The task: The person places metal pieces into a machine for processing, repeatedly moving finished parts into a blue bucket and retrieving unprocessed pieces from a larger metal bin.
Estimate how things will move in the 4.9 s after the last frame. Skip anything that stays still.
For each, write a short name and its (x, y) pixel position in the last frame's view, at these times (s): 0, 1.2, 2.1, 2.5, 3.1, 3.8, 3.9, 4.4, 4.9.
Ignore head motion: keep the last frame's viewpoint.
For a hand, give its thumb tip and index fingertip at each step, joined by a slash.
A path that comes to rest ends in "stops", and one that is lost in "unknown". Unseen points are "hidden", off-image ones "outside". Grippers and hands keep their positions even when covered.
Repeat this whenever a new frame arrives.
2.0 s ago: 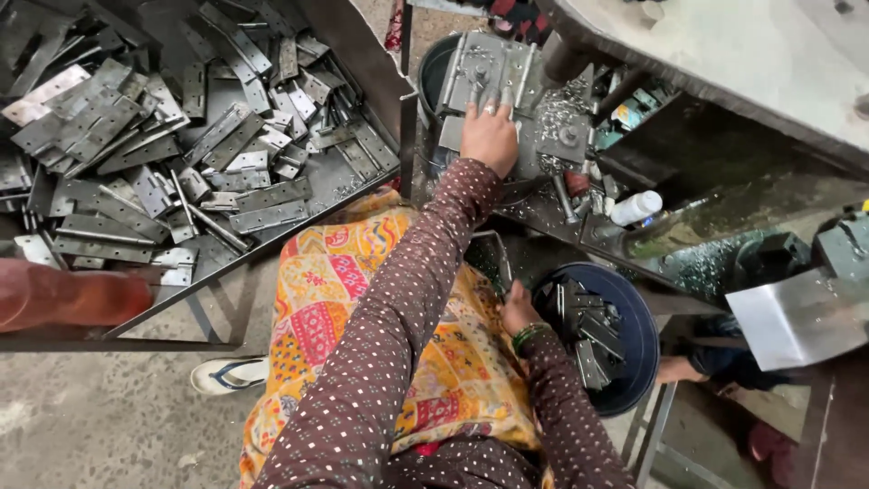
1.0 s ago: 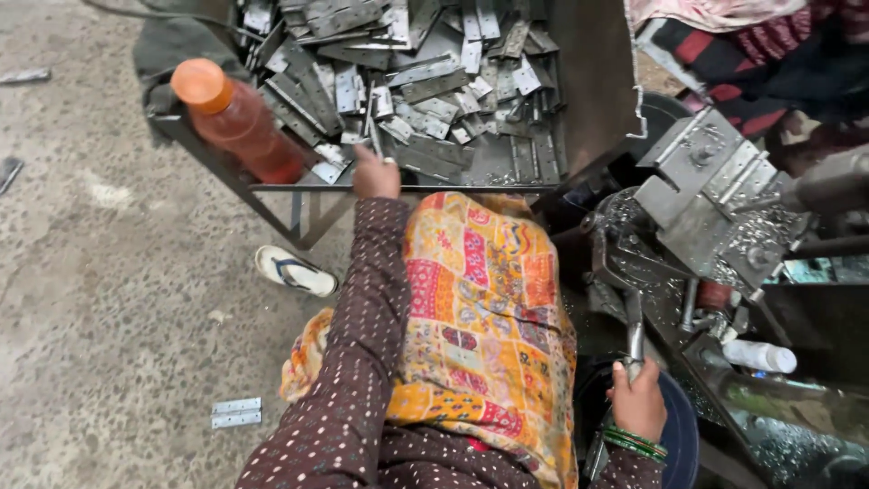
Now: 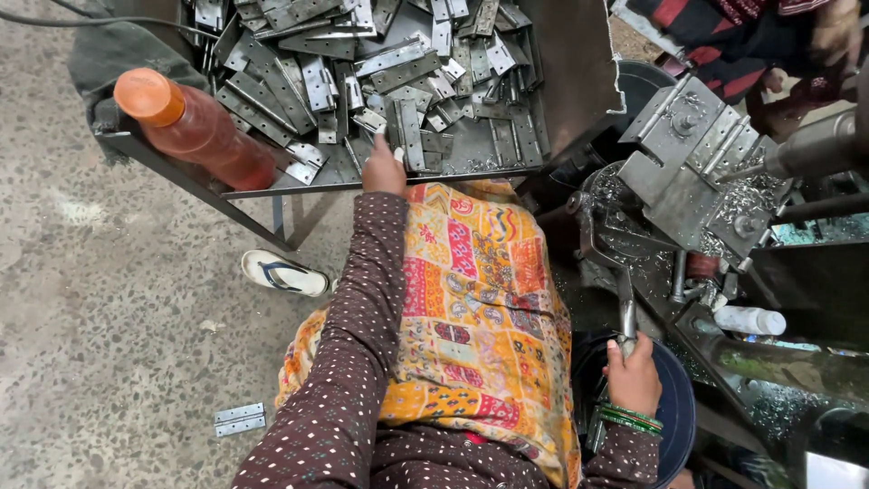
bent steel lever handle: (626, 296) (623, 301) (590, 304) (610, 309) (606, 309) (623, 305) (627, 306) (630, 309) (625, 304)
steel hinge: (409, 136) (703, 198) (706, 175) (709, 178) (730, 163) (724, 161) (707, 188) (749, 228) (680, 200)
left hand: (395, 157)/(380, 135) (671, 241)/(673, 222) (677, 216)/(670, 202) (673, 221)/(671, 209) (687, 207)/(681, 202) (681, 205)/(677, 203) (673, 243)/(666, 233) (743, 253)/(757, 238) (671, 235)/(651, 194)
right hand: (612, 342)/(632, 335) (610, 342)/(636, 333) (572, 345)/(597, 330) (595, 358)/(627, 343) (590, 356)/(613, 345) (607, 349)/(636, 338) stops

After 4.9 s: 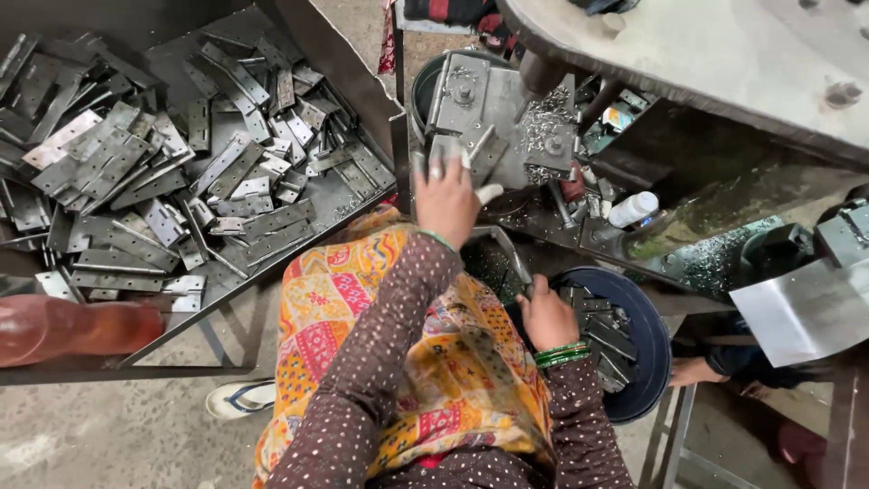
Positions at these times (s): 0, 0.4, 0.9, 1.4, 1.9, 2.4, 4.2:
steel hinge: (481, 153) (498, 140) (495, 135) (498, 121) (503, 106) (510, 103) (508, 81)
left hand: (492, 185)/(459, 160) (506, 179)/(495, 158) (495, 177)/(489, 163) (497, 170)/(492, 162) (500, 157)/(498, 149) (503, 161)/(501, 155) (357, 183)/(347, 162)
right hand: (520, 296)/(538, 282) (521, 301)/(538, 286) (514, 307)/(531, 283) (509, 315)/(525, 291) (502, 313)/(521, 288) (526, 307)/(544, 293) (524, 297)/(542, 281)

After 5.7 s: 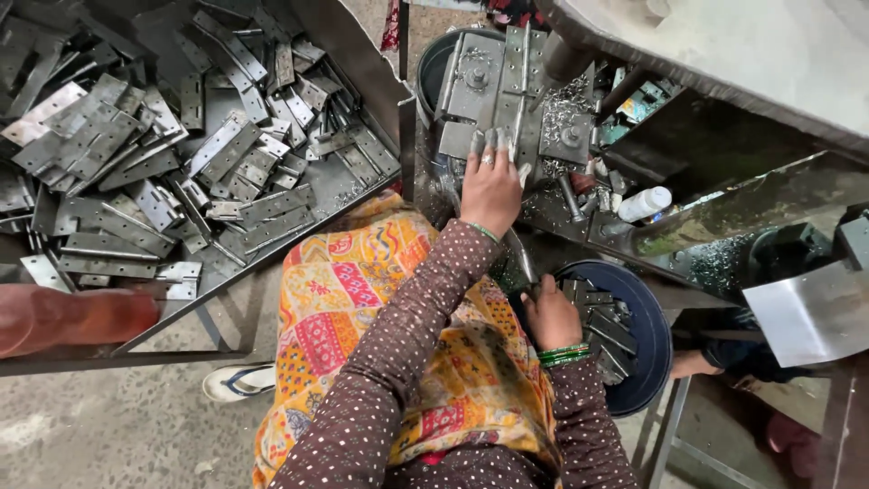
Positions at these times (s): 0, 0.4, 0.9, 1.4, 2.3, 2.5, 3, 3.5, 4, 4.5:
steel hinge: (515, 129) (513, 130) (513, 129) (515, 133) (519, 91) (520, 96) (516, 81) (522, 94) (533, 186) (512, 100)
left hand: (510, 171)/(504, 156) (507, 174)/(499, 165) (503, 177)/(498, 169) (512, 176)/(501, 173) (519, 140)/(513, 135) (514, 144)/(510, 135) (511, 127)/(508, 130) (511, 144)/(507, 145) (527, 204)/(529, 188) (512, 138)/(514, 126)
right hand: (523, 295)/(545, 280) (508, 303)/(528, 280) (518, 303)/(536, 284) (529, 305)/(548, 279) (526, 299)/(545, 286) (508, 305)/(526, 287) (520, 309)/(537, 292) (528, 294)/(547, 277) (528, 287)/(547, 270) (526, 290)/(545, 278)

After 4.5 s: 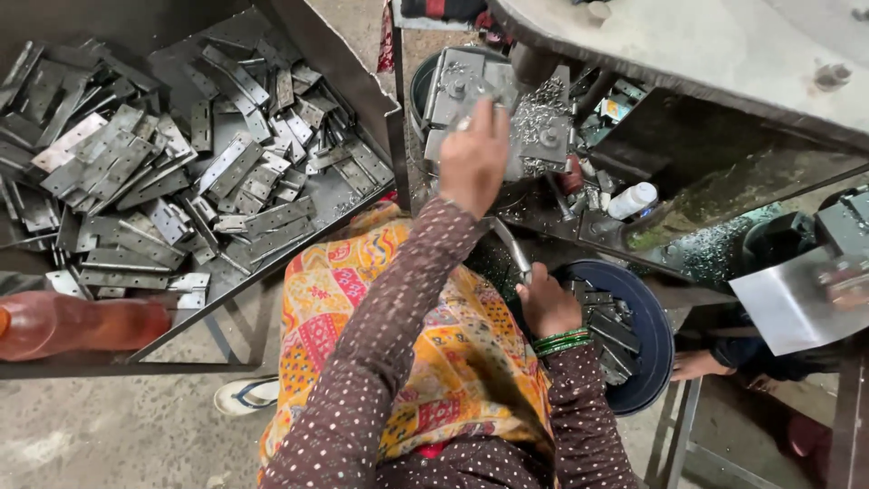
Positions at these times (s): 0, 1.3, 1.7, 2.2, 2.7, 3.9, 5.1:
steel hinge: (485, 103) (494, 133) (494, 130) (493, 109) (496, 107) (488, 80) (500, 81)
left hand: (488, 138)/(489, 127) (492, 171)/(485, 164) (492, 172)/(486, 162) (493, 149)/(485, 138) (492, 159)/(489, 151) (475, 156)/(476, 150) (272, 218)/(274, 208)
right hand: (518, 287)/(536, 274) (522, 293)/(538, 278) (510, 299)/(526, 280) (512, 299)/(531, 273) (519, 301)/(538, 281) (501, 300)/(516, 280) (528, 284)/(546, 270)

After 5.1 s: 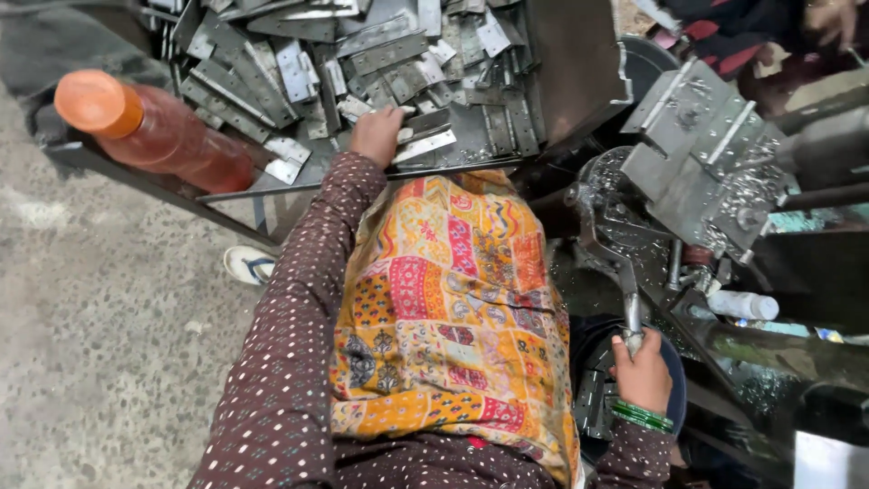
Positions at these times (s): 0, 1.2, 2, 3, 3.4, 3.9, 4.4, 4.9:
bent steel lever handle: (629, 289) (624, 298) (596, 301) (589, 301) (588, 306) (581, 293) (621, 302) (619, 298)
steel hinge: (418, 125) (697, 202) (693, 191) (706, 157) (710, 166) (733, 133) (700, 213) (740, 203)
left hand: (393, 129)/(401, 119) (659, 248)/(656, 230) (658, 231)/(653, 220) (672, 206)/(665, 194) (663, 210)/(659, 207) (681, 177)/(667, 181) (663, 255)/(663, 236) (735, 234)/(742, 226)
right hand: (616, 338)/(637, 332) (610, 341)/(635, 332) (580, 341)/(603, 329) (572, 342)/(595, 332) (572, 348)/(598, 336) (578, 323)/(579, 323) (606, 338)/(631, 328) (606, 338)/(627, 331)

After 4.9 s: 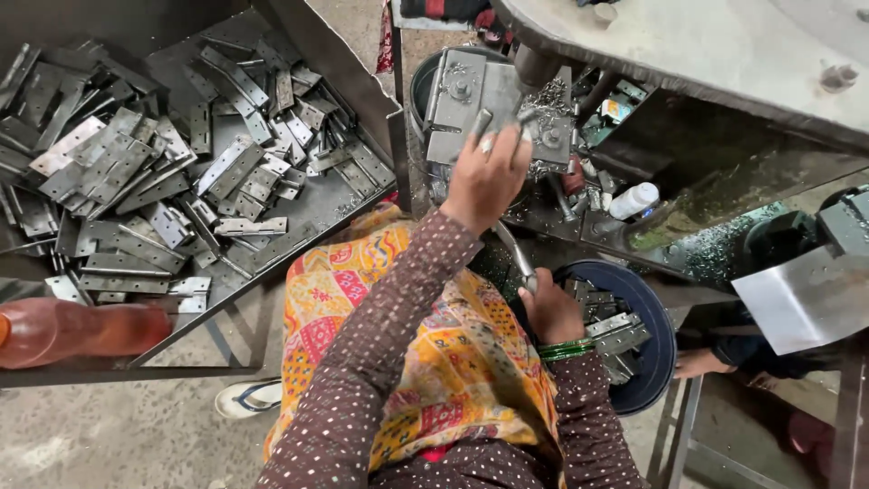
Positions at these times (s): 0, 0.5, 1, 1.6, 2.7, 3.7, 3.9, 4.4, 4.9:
steel hinge: (500, 130) (489, 149) (494, 124) (498, 109) (498, 99) (503, 84) stops
shiny steel hinge: (253, 227) (253, 227) (253, 227) (253, 227) (253, 227) (253, 227) (253, 227) (248, 234) (356, 159)
left hand: (515, 154)/(517, 145) (494, 190)/(483, 161) (493, 171)/(487, 157) (496, 153)/(488, 146) (494, 151)/(492, 145) (244, 217)/(246, 213) (243, 226)/(247, 221) (256, 242)/(257, 237) (322, 190)/(335, 166)
right hand: (522, 289)/(539, 274) (524, 288)/(541, 272) (513, 298)/(524, 277) (511, 295)/(528, 279) (525, 312)/(545, 292) (527, 293)/(545, 277) (529, 292)/(548, 277) (533, 293)/(552, 280) (526, 293)/(545, 275)

